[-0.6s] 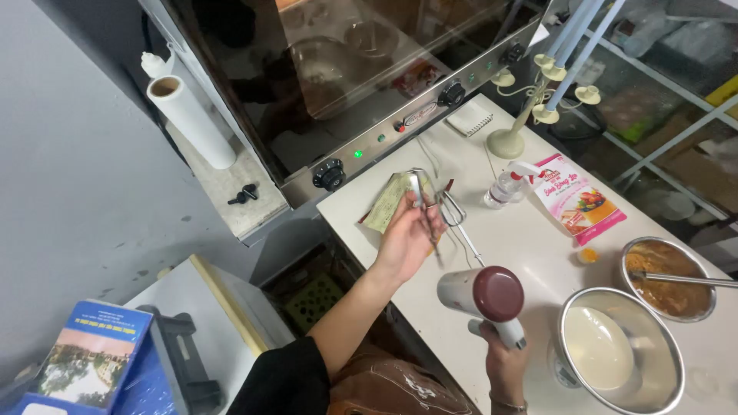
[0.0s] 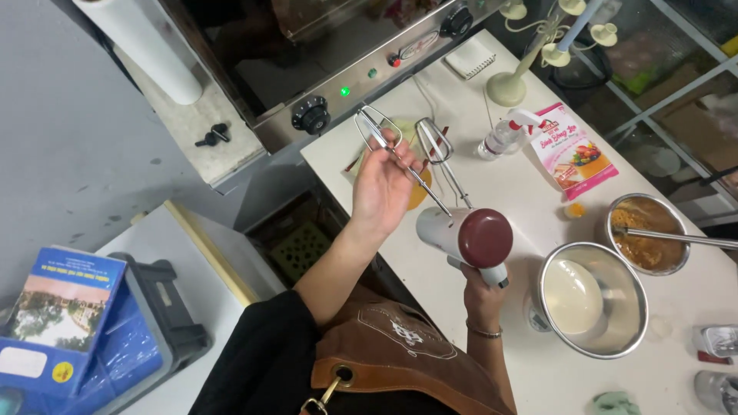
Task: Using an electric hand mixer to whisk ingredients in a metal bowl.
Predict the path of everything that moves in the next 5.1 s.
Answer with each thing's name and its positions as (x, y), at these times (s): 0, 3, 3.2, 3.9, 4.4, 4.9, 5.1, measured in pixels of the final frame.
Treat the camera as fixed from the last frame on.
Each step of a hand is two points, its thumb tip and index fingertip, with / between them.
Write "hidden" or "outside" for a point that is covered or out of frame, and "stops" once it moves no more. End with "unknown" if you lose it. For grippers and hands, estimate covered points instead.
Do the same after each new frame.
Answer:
white and maroon electric hand mixer: (467, 239) (419, 270) (444, 265) (464, 363) (482, 400) (498, 399) (500, 404)
metal wire beater: (398, 156) hidden hidden (451, 299) (457, 316) (477, 313) (482, 312)
left hand: (392, 152)/(392, 140) (327, 329)/(320, 326) (320, 309)/(310, 306) (372, 178)/(366, 185) (374, 169)/(362, 177) (470, 262)/(464, 259) (472, 261)/(473, 261)
right hand: (466, 266)/(470, 255) (448, 308)/(426, 296) (466, 308)/(445, 291) (451, 407)/(460, 389) outside outside outside

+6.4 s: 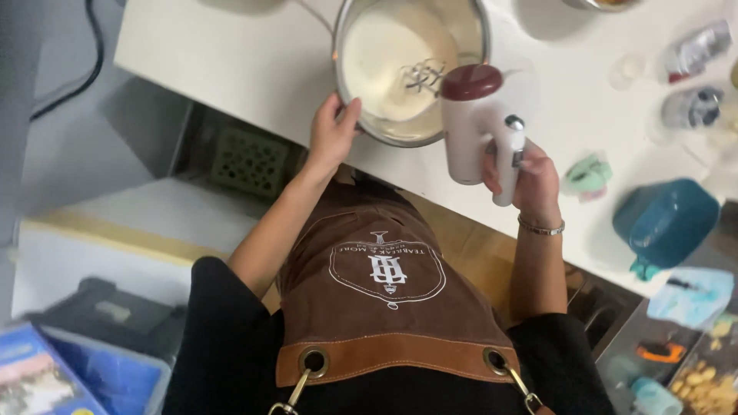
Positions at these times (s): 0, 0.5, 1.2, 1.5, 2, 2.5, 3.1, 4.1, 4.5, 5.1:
white and maroon electric hand mixer: (477, 123) (362, 132) (355, 121) (368, 128) (381, 155) (373, 170) stops
large metal mixing bowl of cream: (412, 65) (230, 137) (215, 129) (179, 133) (213, 116) (237, 107) (252, 105) stops
metal wire beater: (421, 82) (311, 128) (304, 123) (311, 120) (327, 128) stops
left hand: (358, 102)/(359, 95) (281, 159)/(284, 153) (265, 132)/(273, 142) (255, 115)/(263, 129) (259, 110)/(265, 127) (247, 106)/(264, 121) (250, 102)/(267, 120) stops
right hand: (525, 159)/(494, 148) (406, 135)/(382, 138) (380, 132)/(380, 126) (390, 146)/(396, 138) (396, 182)/(397, 172) (388, 204)/(389, 194) stops

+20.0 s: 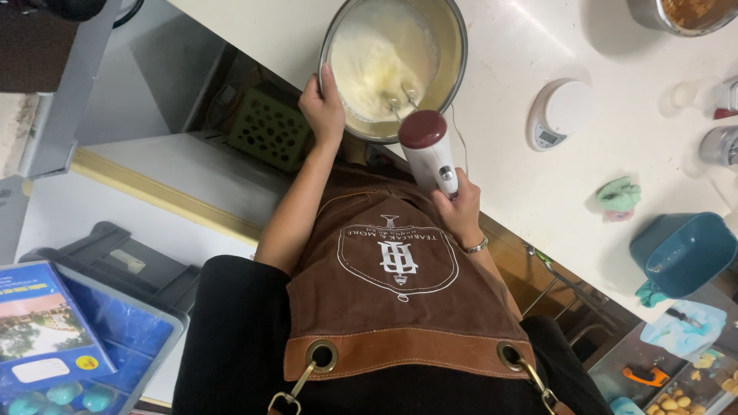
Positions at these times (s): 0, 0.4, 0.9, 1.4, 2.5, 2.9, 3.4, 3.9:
white and maroon electric hand mixer: (428, 151) (433, 148) (438, 145) (444, 141) (430, 151) stops
metal wire beater: (393, 105) (394, 102) (403, 97) (409, 93) (387, 107) stops
right hand: (438, 189)/(446, 181) (443, 185)/(446, 175) (445, 182)/(450, 174) (450, 178)/(451, 168) (442, 188)/(439, 171) stops

